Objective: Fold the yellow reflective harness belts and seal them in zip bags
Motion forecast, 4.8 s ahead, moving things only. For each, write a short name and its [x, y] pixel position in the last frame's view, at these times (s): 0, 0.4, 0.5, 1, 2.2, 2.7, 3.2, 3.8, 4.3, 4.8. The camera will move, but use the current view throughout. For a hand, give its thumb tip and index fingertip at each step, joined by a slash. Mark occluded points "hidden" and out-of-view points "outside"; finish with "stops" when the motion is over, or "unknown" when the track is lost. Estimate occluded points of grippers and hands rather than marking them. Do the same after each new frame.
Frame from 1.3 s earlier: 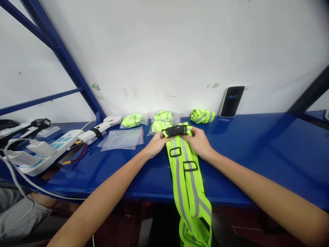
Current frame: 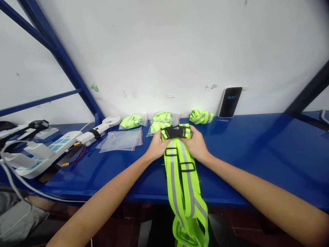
left hand: [174, 138]/[173, 130] [173, 138]/[169, 126] [171, 138]/[170, 129] [172, 138]/[170, 129] [176, 142]/[171, 133] [175, 137]/[173, 127] [177, 142]/[173, 128] [177, 139]/[174, 129] [180, 143]/[178, 135] [175, 140]/[167, 124]
right hand: [178, 136]/[181, 124] [182, 137]/[181, 130] [180, 137]/[181, 129] [177, 135]/[179, 127] [175, 137]/[176, 130] [176, 134]/[176, 127] [178, 134]/[179, 125] [177, 134]/[175, 129] stops

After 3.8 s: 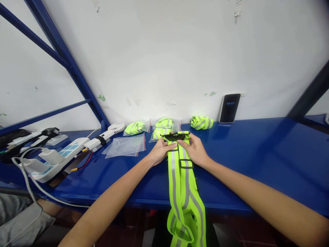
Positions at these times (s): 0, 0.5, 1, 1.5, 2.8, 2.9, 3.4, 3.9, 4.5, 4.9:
yellow reflective harness belt: [182, 185] [183, 186] [182, 186] [184, 183] [183, 184] [183, 182] [172, 183] [174, 179] [173, 178] [172, 180]
left hand: [178, 145]/[175, 135] [181, 149]/[179, 141] [177, 146]/[169, 130] [175, 142]/[172, 131] [175, 143]/[173, 136] [175, 143]/[173, 136] [169, 146]/[172, 138] [174, 143]/[172, 134] [172, 141]/[170, 132] [167, 135]/[167, 139]
right hand: [178, 140]/[177, 135] [178, 142]/[176, 137] [179, 140]/[175, 136] [180, 138]/[182, 125] [178, 145]/[180, 138] [178, 145]/[180, 138] [177, 141]/[175, 136] [177, 146]/[178, 134] [176, 148]/[176, 136] [174, 151]/[174, 138]

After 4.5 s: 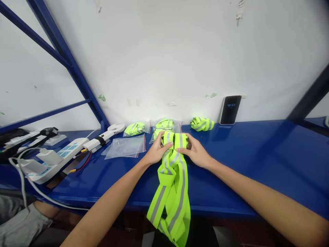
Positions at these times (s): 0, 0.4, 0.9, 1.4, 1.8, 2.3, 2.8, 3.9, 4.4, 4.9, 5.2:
yellow reflective harness belt: [174, 180] [172, 182] [172, 182] [178, 181] [179, 182] [179, 183] [181, 183] [182, 183] [185, 182] [183, 182] [183, 182]
left hand: [172, 143]/[170, 134] [168, 136]/[167, 140] [170, 138]/[170, 137] [175, 146]/[172, 135] [177, 150]/[172, 135] [177, 151]/[169, 131] [176, 150]/[168, 132] [176, 148]/[170, 137] [176, 151]/[173, 134] [178, 148]/[172, 132] [179, 148]/[172, 133]
right hand: [177, 150]/[177, 137] [175, 153]/[175, 140] [177, 153]/[176, 143] [179, 145]/[180, 136] [181, 145]/[179, 132] [181, 144]/[177, 133] [180, 144]/[174, 135] [181, 141]/[176, 133] stops

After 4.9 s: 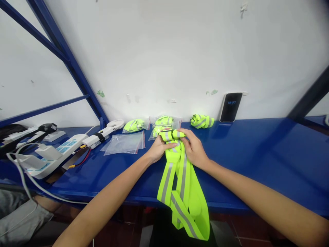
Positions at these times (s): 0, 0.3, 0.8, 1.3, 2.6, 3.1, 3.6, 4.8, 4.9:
yellow reflective harness belt: [182, 178] [181, 178] [181, 179] [181, 178] [183, 178] [187, 177] [184, 172] [173, 165] [173, 166]
left hand: [177, 145]/[172, 129] [178, 145]/[171, 129] [179, 142]/[176, 134] [180, 143]/[175, 134] [178, 143]/[168, 135] [176, 137]/[172, 134] [175, 142]/[170, 130] stops
right hand: [183, 137]/[176, 131] [183, 137]/[176, 131] [182, 139]/[175, 132] [182, 139]/[175, 131] [179, 138]/[177, 136] [183, 138]/[180, 129] [182, 136]/[178, 132] [178, 144]/[176, 133] [178, 144]/[176, 134]

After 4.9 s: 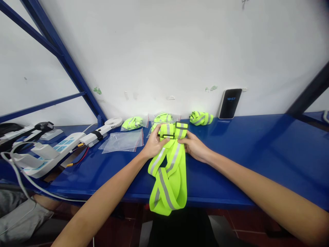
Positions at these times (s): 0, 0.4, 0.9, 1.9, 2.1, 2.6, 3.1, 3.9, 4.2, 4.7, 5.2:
yellow reflective harness belt: [172, 163] [170, 161] [178, 159] [172, 144] [172, 144] [172, 149] [174, 150] [176, 145] [177, 144] [180, 144] [174, 143]
left hand: [172, 138]/[169, 126] [171, 139]/[168, 126] [173, 141]/[168, 123] [172, 135]/[169, 126] [172, 135]/[168, 126] [173, 138]/[173, 132] [174, 138]/[174, 131] [178, 142]/[176, 143] [178, 142]/[181, 141] [172, 134]/[178, 133] [171, 135]/[173, 128]
right hand: [177, 141]/[175, 131] [178, 137]/[174, 128] [183, 131]/[178, 129] [177, 136]/[175, 130] [177, 136]/[175, 130] [176, 139]/[172, 133] [177, 142]/[173, 133] [178, 137]/[176, 130] [178, 139]/[176, 133] [179, 140]/[173, 130] [183, 143]/[171, 129]

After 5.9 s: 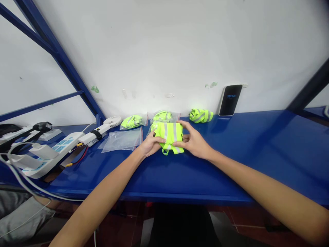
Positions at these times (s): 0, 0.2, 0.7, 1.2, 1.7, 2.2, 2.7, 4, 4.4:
yellow reflective harness belt: [170, 135] [171, 135] [167, 130] [168, 130] [173, 140] [171, 136] [174, 139] [173, 145] [173, 146]
left hand: [168, 141]/[171, 127] [169, 144]/[171, 125] [167, 139]/[165, 121] [167, 141]/[166, 127] [167, 147]/[170, 129] [164, 145]/[167, 131] [168, 146]/[172, 129] [176, 148]/[168, 137] [177, 143]/[168, 138]
right hand: [175, 145]/[175, 122] [175, 144]/[175, 121] [174, 148]/[177, 117] [176, 139]/[173, 136] [175, 159]/[174, 120] [175, 148]/[170, 132] [175, 147]/[171, 137] [173, 154]/[170, 142] [171, 151]/[172, 145]

